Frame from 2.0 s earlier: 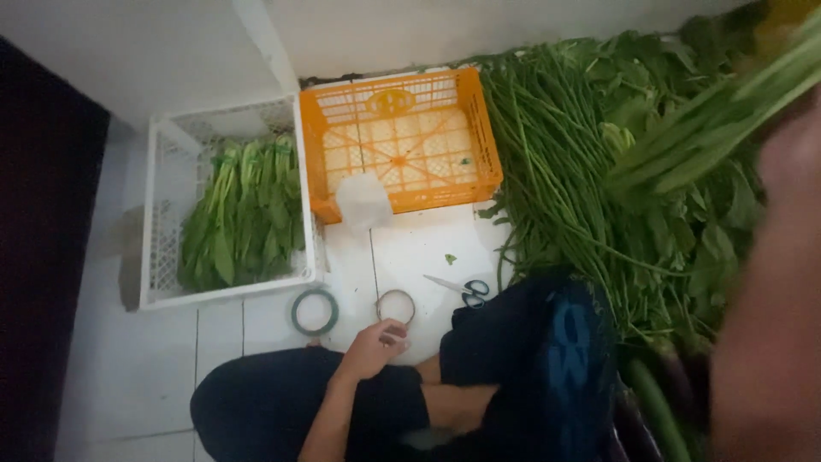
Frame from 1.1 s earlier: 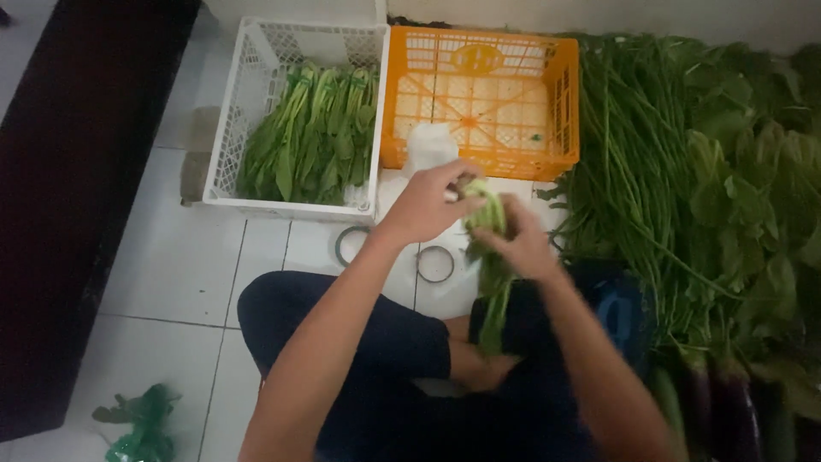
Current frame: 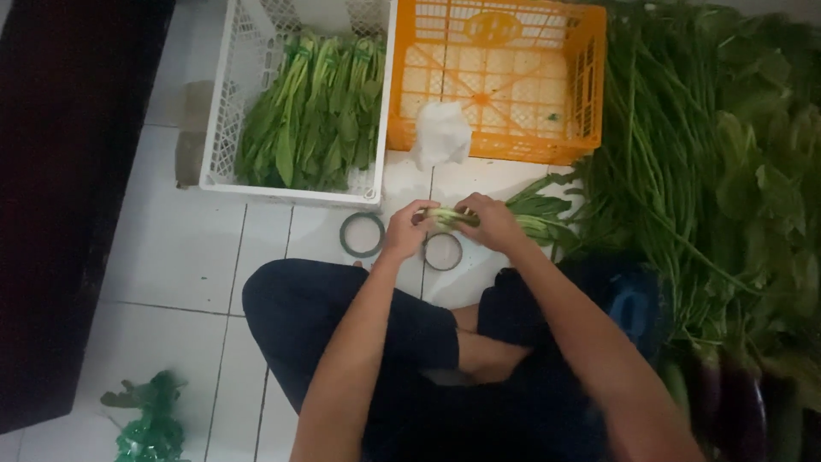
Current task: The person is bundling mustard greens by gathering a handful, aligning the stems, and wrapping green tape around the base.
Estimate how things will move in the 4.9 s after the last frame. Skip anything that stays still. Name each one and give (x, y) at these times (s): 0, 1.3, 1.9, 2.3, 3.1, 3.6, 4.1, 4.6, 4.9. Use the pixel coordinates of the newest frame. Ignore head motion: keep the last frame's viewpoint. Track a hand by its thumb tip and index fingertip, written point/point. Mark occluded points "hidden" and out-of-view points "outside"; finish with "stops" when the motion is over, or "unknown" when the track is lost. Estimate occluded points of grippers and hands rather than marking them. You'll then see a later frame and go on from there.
bunch of mustard greens: (494, 221) (500, 207) (520, 165) (504, 158) (505, 188) (495, 206) (571, 148) (502, 196) (498, 199)
loose mustard green stalk: hidden (645, 151) (504, 242) (537, 220) (792, 261) hidden hidden hidden hidden
mustard green stalk with pale base: hidden hidden hidden hidden hidden outside outside (704, 175) (568, 190)
left hand: (432, 223)/(438, 208) (444, 202)/(447, 187) (460, 172)/(460, 155) (443, 169)/(440, 156) (431, 207)/(428, 191) (434, 217)/(432, 203) (461, 196)/(456, 177) (439, 226)/(439, 215) (442, 228)/(443, 216)
right hand: (458, 226)/(455, 210) (679, 128)/(651, 130) (449, 247)/(446, 233) (486, 217)/(475, 202) outside outside (816, 202)/outside (682, 195)/(697, 162) (544, 208)/(543, 192)

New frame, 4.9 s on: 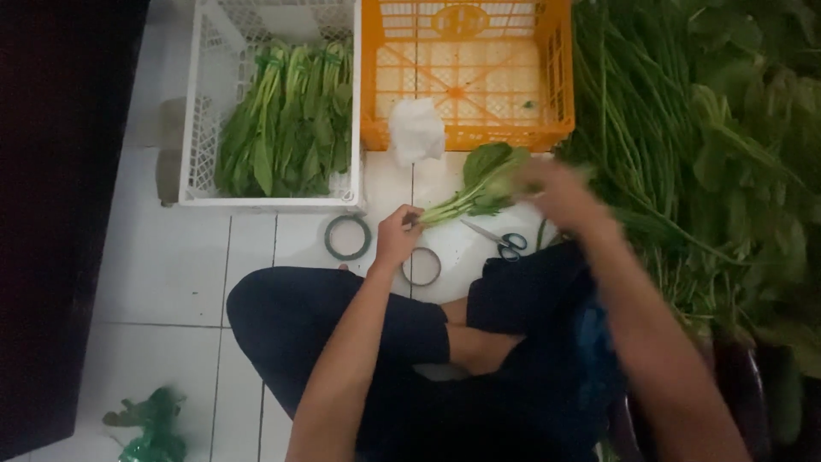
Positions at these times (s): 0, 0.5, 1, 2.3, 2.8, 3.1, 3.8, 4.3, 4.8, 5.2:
bunch of mustard greens: (475, 193) (477, 184) (477, 183) (470, 195) (484, 179) (507, 158) (474, 185) (470, 182) stops
mustard green stalk with pale base: (539, 180) (509, 212) hidden hidden hidden hidden hidden hidden hidden hidden
left hand: (421, 227)/(421, 214) (419, 228)/(419, 216) (420, 229)/(419, 218) (436, 189)/(435, 178) (453, 179)/(452, 164) (435, 200)/(432, 186) (432, 220)/(428, 208) (433, 214)/(433, 208) stops
right hand: (516, 199)/(515, 183) (455, 210)/(454, 200) (444, 213)/(437, 211) (483, 209)/(492, 198) (522, 183)/(481, 176) (502, 162)/(519, 169) (504, 208)/(508, 188) (520, 202)/(520, 190) (501, 186)/(498, 147) (479, 196)/(460, 169)

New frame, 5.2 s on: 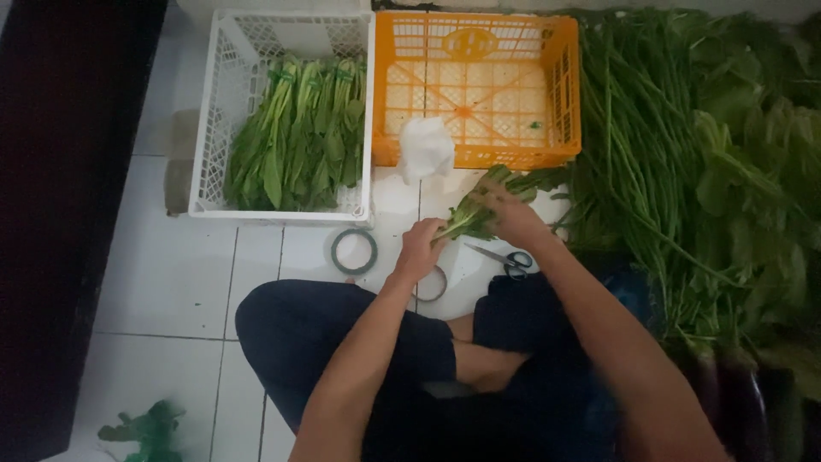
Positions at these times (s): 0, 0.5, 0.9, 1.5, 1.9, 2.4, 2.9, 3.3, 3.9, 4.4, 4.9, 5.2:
bunch of mustard greens: (485, 205) (479, 206) (494, 214) (496, 220) (495, 219) (497, 222) (490, 220) stops
thin roll of green tape: (430, 284) (430, 284) (430, 284) (430, 284) (430, 284) (430, 284) (430, 284) (446, 277) (449, 270) (444, 272) (452, 274) (452, 267)
dark-handled scissors: (505, 261) (505, 261) (505, 261) (502, 257) (501, 256) (501, 261) (502, 262) (516, 280) stops
left hand: (446, 236)/(447, 225) (438, 237)/(439, 223) (430, 242)/(429, 231) (433, 245)/(430, 232) (428, 242)/(427, 234) (432, 246)/(429, 237) (402, 242)/(397, 239) (424, 260)/(423, 262) (434, 251)/(437, 241) (438, 245)/(439, 239) (447, 253)/(448, 241) (467, 289)/(458, 226)
right hand: (490, 220)/(472, 192) (490, 216)/(485, 189) (499, 246)/(502, 231) (490, 250)/(492, 234) (493, 249)/(492, 237) (490, 251)/(491, 238) (491, 250)/(491, 239) (458, 276)/(452, 252) (457, 261)/(462, 245) (457, 257)/(459, 247) (466, 251)/(467, 249) (464, 248)/(470, 249)

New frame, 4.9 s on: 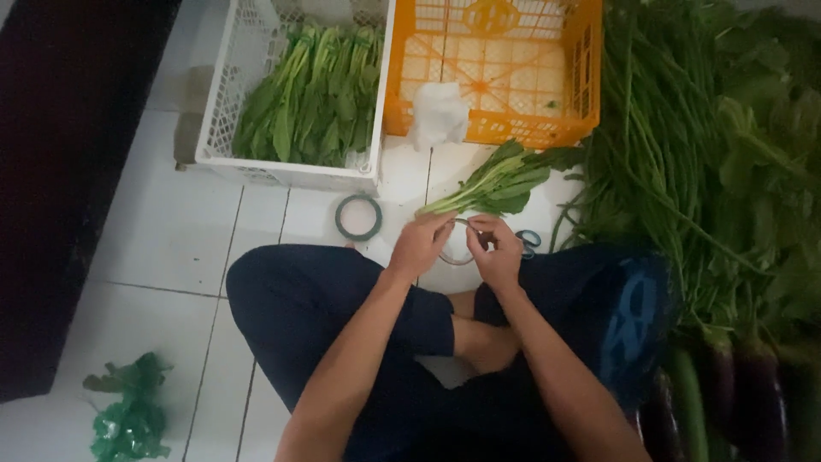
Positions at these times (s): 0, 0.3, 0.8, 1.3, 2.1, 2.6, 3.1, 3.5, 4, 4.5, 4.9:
thin roll of green tape: (457, 241) (457, 236) (441, 214) (448, 216) (447, 216) (454, 238) (453, 238) (464, 239) (458, 236) stops
left hand: (452, 227)/(454, 217) (470, 264)/(464, 202) (456, 233)/(429, 188) (458, 235)/(446, 186) (463, 233)/(435, 192) (445, 223)/(451, 207) (441, 223)/(451, 210) (467, 264)/(468, 205) (470, 253)/(469, 201) stops
right hand: (470, 227)/(472, 224) (469, 225)/(475, 225) (456, 237)/(458, 214) (460, 236)/(462, 215) (455, 236)/(460, 207) (456, 233)/(455, 215) (457, 234)/(461, 225) (467, 227)/(473, 234) (457, 230)/(464, 228) (454, 232)/(464, 231) (458, 235)/(465, 234)

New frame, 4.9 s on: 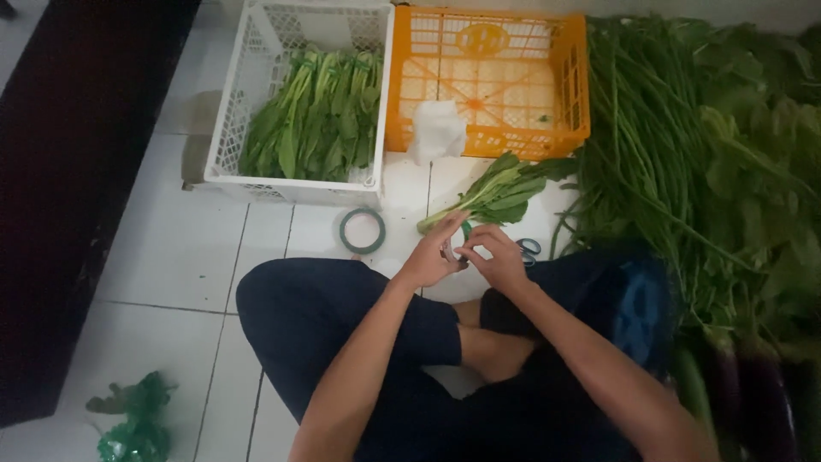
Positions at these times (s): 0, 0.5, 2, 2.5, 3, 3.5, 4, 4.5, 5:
thin roll of green tape: (457, 245) (453, 247) (444, 255) (442, 254) (442, 258) (454, 256) (460, 255) (454, 254) (444, 252)
left hand: (469, 263)/(468, 210) (465, 264)/(469, 210) (451, 277)/(451, 228) (450, 275)/(448, 231) (451, 276)/(447, 237) (456, 272)/(451, 265) (456, 274)/(458, 258) (457, 267)/(456, 257) (449, 263)/(446, 253)
right hand: (460, 246)/(467, 245) (456, 249)/(464, 249) (466, 252)/(467, 248) (464, 256)/(465, 250) (468, 270)/(464, 253) (475, 255)/(472, 251) (485, 242)/(484, 237) stops

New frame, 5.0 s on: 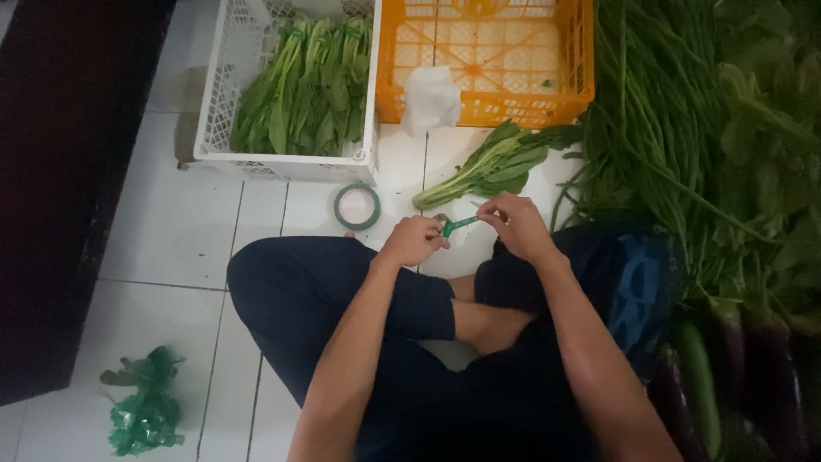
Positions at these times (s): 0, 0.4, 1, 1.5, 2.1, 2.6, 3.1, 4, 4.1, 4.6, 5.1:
thin roll of green tape: (440, 227) (441, 236) (450, 244) (449, 232) (441, 225) (440, 226) (437, 230) (450, 227) (450, 227) (451, 238) (451, 239)
dark-handled scissors: (514, 220) (514, 220) (514, 220) (509, 224) (497, 230) (492, 227) (484, 230) (504, 227) (502, 226) (518, 207) (518, 207)
left hand: (446, 239)/(443, 229) (451, 244)/(447, 216) (464, 245)/(464, 230) (464, 234)/(452, 213) (453, 229)/(446, 210) (452, 230)/(442, 207) (448, 230)/(442, 201) (455, 242)/(453, 219) (456, 244)/(455, 219) (453, 245)/(461, 227) (453, 244)/(463, 226)
right hand: (479, 217)/(480, 214) (482, 209)/(483, 205) (475, 189)/(474, 184) (524, 229)/(531, 219) (509, 242)/(509, 224) (506, 239)/(503, 226) (499, 241)/(497, 227) (509, 225)/(511, 214) (499, 234)/(503, 226) (476, 229)/(478, 200) (481, 226)/(477, 206)

